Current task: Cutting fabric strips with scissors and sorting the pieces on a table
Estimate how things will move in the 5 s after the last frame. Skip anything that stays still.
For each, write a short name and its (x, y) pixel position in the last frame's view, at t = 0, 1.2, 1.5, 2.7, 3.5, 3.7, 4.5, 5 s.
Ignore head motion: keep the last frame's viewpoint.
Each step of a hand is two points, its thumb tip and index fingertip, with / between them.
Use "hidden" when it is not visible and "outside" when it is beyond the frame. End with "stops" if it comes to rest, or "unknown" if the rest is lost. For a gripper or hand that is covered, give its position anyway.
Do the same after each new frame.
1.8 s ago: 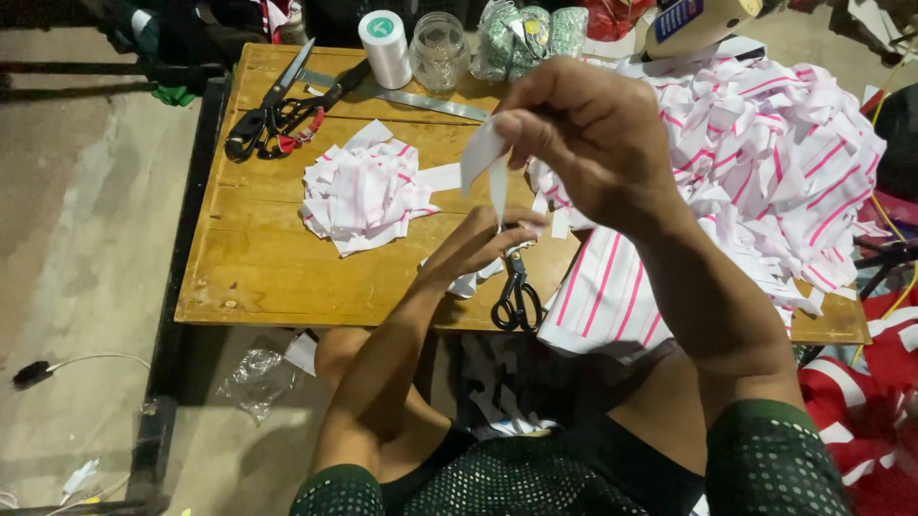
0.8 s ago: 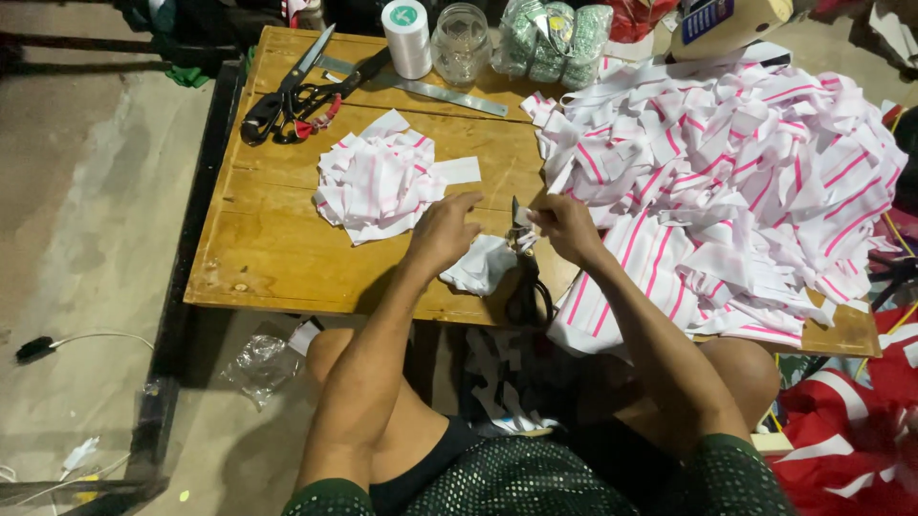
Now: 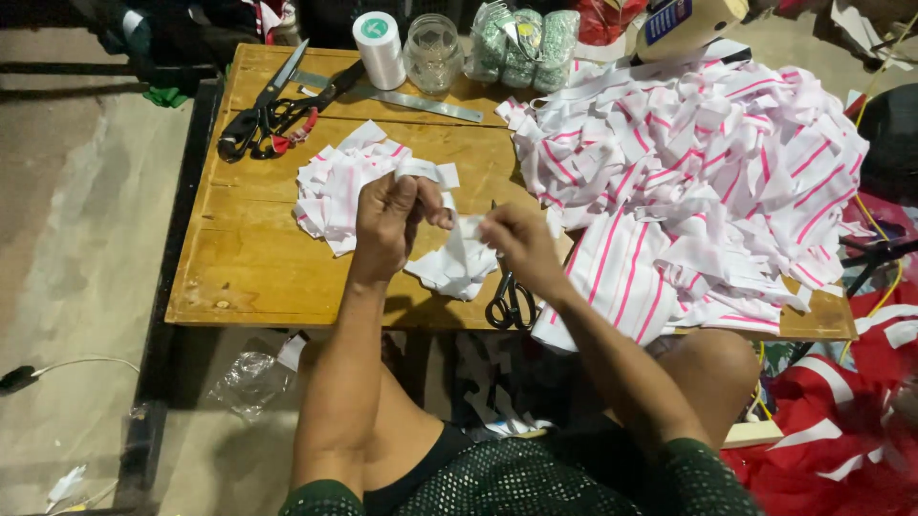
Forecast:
white fabric strip with pink stripe: (442, 198) (490, 198) (458, 184) (481, 191) (406, 152) (361, 107) (332, 140) (375, 184)
plain white fabric strip: hidden hidden hidden (503, 230) (549, 207) (531, 215) hidden hidden
left hand: (406, 172)/(437, 210) (499, 194)/(504, 190) (464, 183)/(469, 176) (489, 182)/(503, 180) (388, 113)/(401, 125) outside/(334, 7) (322, 114)/(324, 103) (381, 170)/(356, 140)
right hand: (482, 224)/(483, 225) (575, 167)/(574, 171) (562, 208)/(564, 176) (501, 242)/(512, 242) (590, 171)/(579, 183) (561, 174)/(553, 189) (549, 226)/(554, 226) (582, 206)/(583, 203)

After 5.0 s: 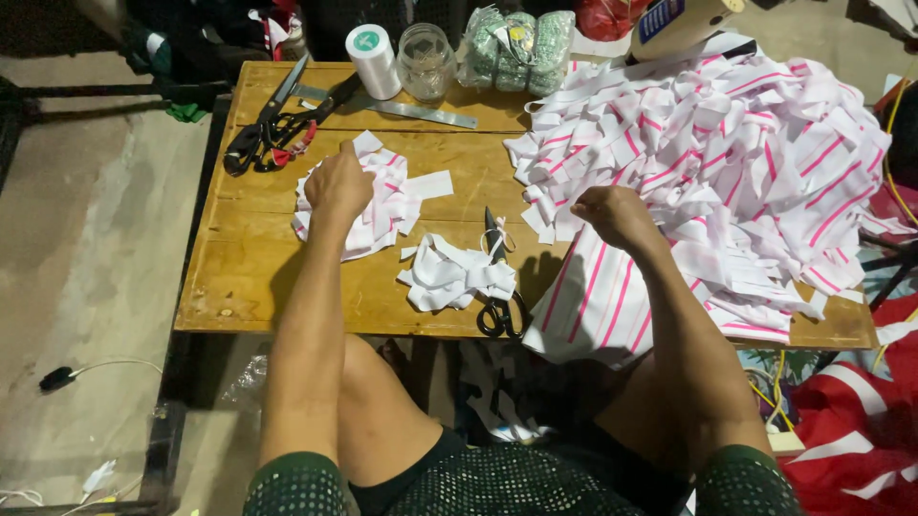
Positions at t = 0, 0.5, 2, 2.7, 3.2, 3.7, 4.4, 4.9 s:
white fabric strip with pink stripe: hidden (531, 218) (497, 207) (368, 189) (315, 158) (352, 181) (346, 222) (346, 222)
plain white fabric strip: hidden hidden hidden (506, 240) (520, 212) (508, 220) (491, 236) hidden
left hand: (371, 180)/(347, 151) (460, 232)/(464, 210) (510, 220)/(507, 163) (374, 167)/(392, 164) (306, 124)/(295, 114) (381, 196)/(373, 163) (461, 236)/(477, 219) (485, 246)/(490, 210)
right hand: (574, 210)/(577, 206) (535, 233)/(540, 232) (520, 197)/(521, 196) (524, 237)/(524, 229) (551, 214)/(547, 205) (550, 187)/(551, 186) (539, 232)/(538, 225) (515, 247)/(516, 241)

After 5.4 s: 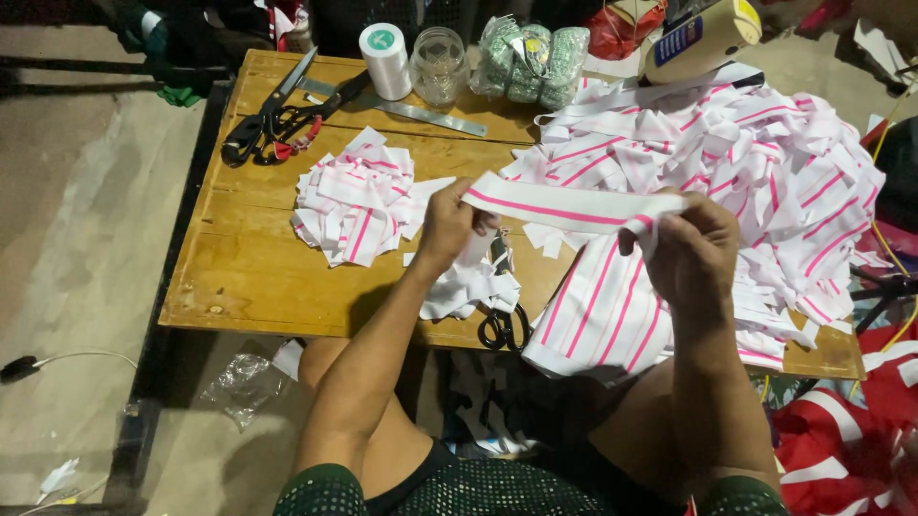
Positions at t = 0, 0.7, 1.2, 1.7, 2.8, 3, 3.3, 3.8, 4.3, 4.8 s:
white fabric strip with pink stripe: (562, 209) (416, 229) (479, 271) (494, 208) (490, 228) (449, 209) (386, 213) (347, 162) (357, 177) hidden
left hand: (478, 196)/(486, 207) (408, 208)/(418, 208) (505, 270)/(509, 216) (472, 199)/(483, 193) (494, 222)/(495, 220) (430, 202)/(426, 207) (371, 187)/(371, 186) (346, 156)/(334, 135) (473, 258)/(452, 258) (465, 254)/(467, 242)
right hand: (658, 221)/(653, 221) (537, 261)/(537, 258) (515, 249)/(512, 229) (616, 205)/(615, 191) (538, 256)/(518, 250) (568, 224)/(555, 215) (473, 295)/(461, 258) (483, 298)/(478, 267) (516, 283)/(517, 259) (520, 284)/(521, 261)

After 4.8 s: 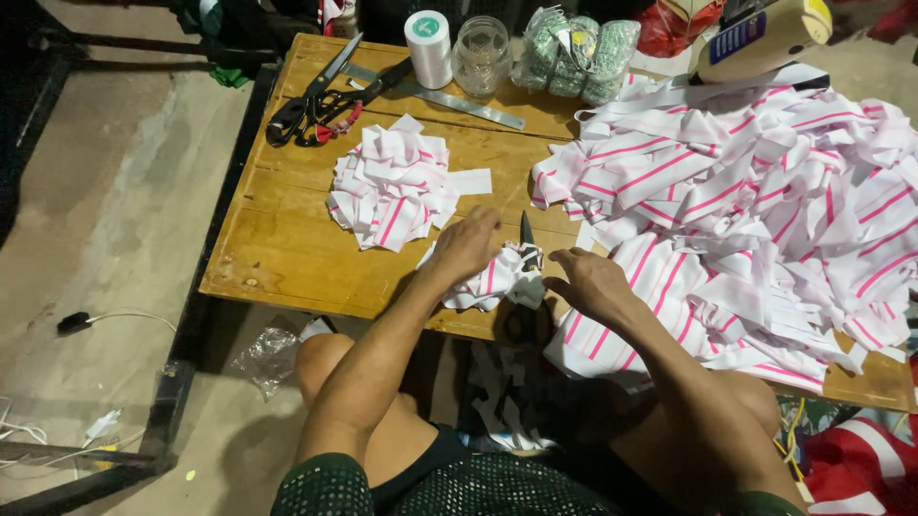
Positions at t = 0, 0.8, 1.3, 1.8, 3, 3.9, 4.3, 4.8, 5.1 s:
bunch of plain white fabric scraps: (488, 280) (488, 280) (488, 280) (488, 280) (488, 280) (488, 280) (488, 280) (499, 275) (519, 275)
white fabric strip with pink stripe: (491, 272) (503, 202) (531, 253) (389, 146) (395, 155) hidden hidden hidden hidden
white fabric strip with pink stripe: hidden hidden hidden (605, 232) (561, 238) (444, 131) (403, 143) (404, 150) (404, 150)
left hand: (495, 247)/(498, 235) (453, 180)/(458, 178) (507, 272)/(524, 263) (386, 165)/(387, 150) (568, 258)/(573, 250) (424, 117)/(420, 90) (385, 146)/(381, 120) (499, 277)/(483, 246) (521, 279)/(515, 256)
right hand: (548, 281)/(552, 258) (515, 263)/(512, 267) (528, 261)/(529, 260) (603, 220)/(607, 215) (590, 242)/(575, 237) (607, 227)/(599, 227) (578, 238)/(578, 234) (518, 292)/(515, 261) (537, 294)/(537, 259)

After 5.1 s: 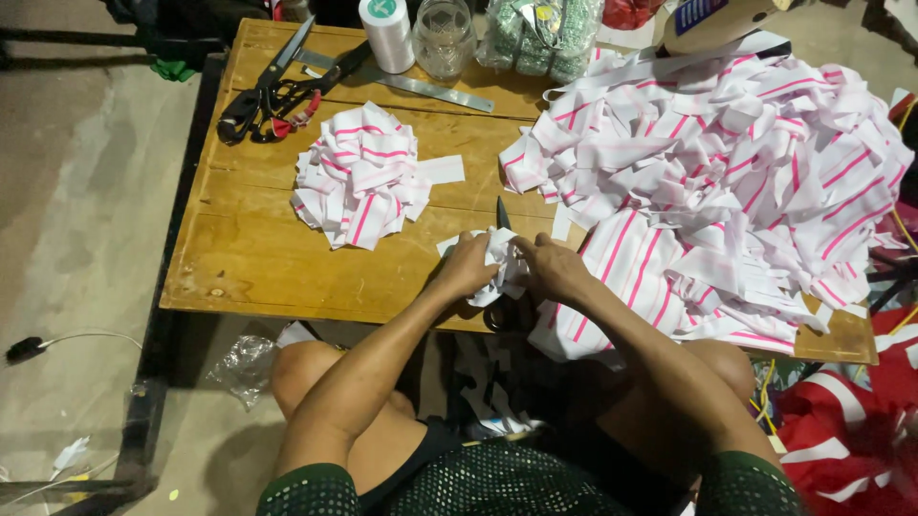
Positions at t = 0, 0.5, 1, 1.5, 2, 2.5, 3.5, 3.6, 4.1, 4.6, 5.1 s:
small black-handled scissors: (508, 294) (541, 297) (549, 290) stops
bunch of plain white fabric scraps: (498, 265) (547, 250) (470, 269) stops
white fabric strip with pink stripe: (519, 162) (519, 162) (519, 162) (510, 211) (525, 226) (498, 236) (353, 139) stops
white fabric strip with pink stripe: hidden hidden hidden hidden hidden hidden (563, 186) (546, 189) (531, 206) (530, 185) (501, 196)
left hand: (500, 265)/(492, 243) (542, 263)/(549, 247) (455, 269)/(459, 231) (487, 241)/(482, 202) (512, 229)/(535, 194) (494, 212)/(516, 183) (484, 224)/(489, 203) (496, 232)/(504, 209) (540, 237)/(536, 235) (511, 189)/(515, 191) (486, 167)/(492, 159)
right hand: (517, 280)/(514, 243) (548, 269)/(557, 259) (525, 213)/(526, 196) (524, 210)/(523, 195) (556, 199)/(553, 194) (533, 228)/(532, 216) (573, 198)/(568, 183) (551, 211)/(547, 198) (559, 210)/(553, 200) (604, 177)/(604, 164) (504, 262)/(505, 261)

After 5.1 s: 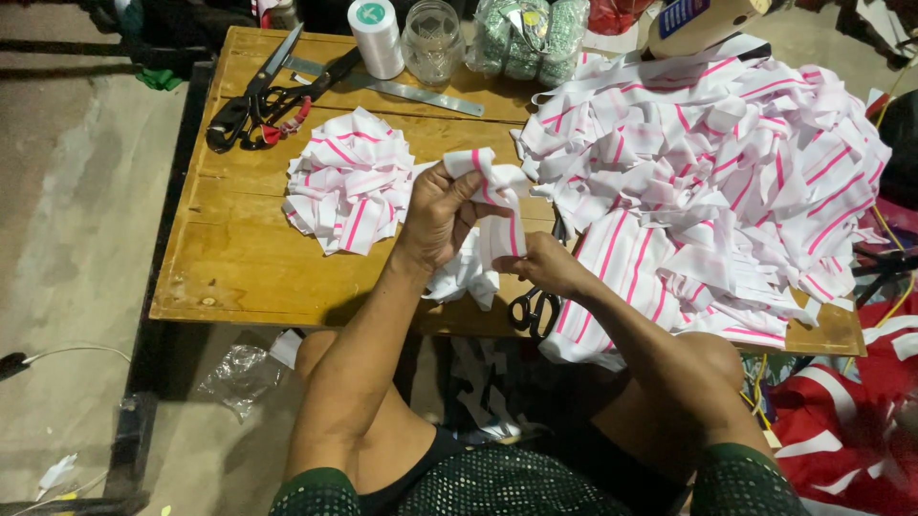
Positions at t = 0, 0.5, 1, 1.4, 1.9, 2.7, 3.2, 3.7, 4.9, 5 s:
white fabric strip with pink stripe: (495, 201) (344, 124) (341, 165) (330, 173) stops
white fabric strip with pink stripe: hidden hidden (610, 170) (548, 188) (504, 211) (464, 199) (441, 187) (490, 215) (421, 180) (426, 183)
plain white fabric strip: hidden hidden hidden hidden hidden (534, 177) (499, 218) (541, 222) (488, 247) (488, 247)
left hand: (480, 172)/(486, 164) (302, 102)/(303, 85) (355, 155)/(338, 150) (480, 220)/(475, 177) (490, 226)/(505, 223) (457, 209)/(468, 201) (432, 188)/(442, 179) (494, 225)/(502, 231) (427, 186)/(436, 177) (430, 190)/(437, 174)
right hand: (499, 266)/(500, 265) (531, 257)/(530, 260) (602, 194)/(604, 170) (547, 202)/(546, 180) (540, 222)/(538, 215) (523, 216)/(519, 210) (483, 291)/(477, 271) (564, 247)/(578, 216) (509, 229)/(500, 213) (509, 222)/(505, 205)

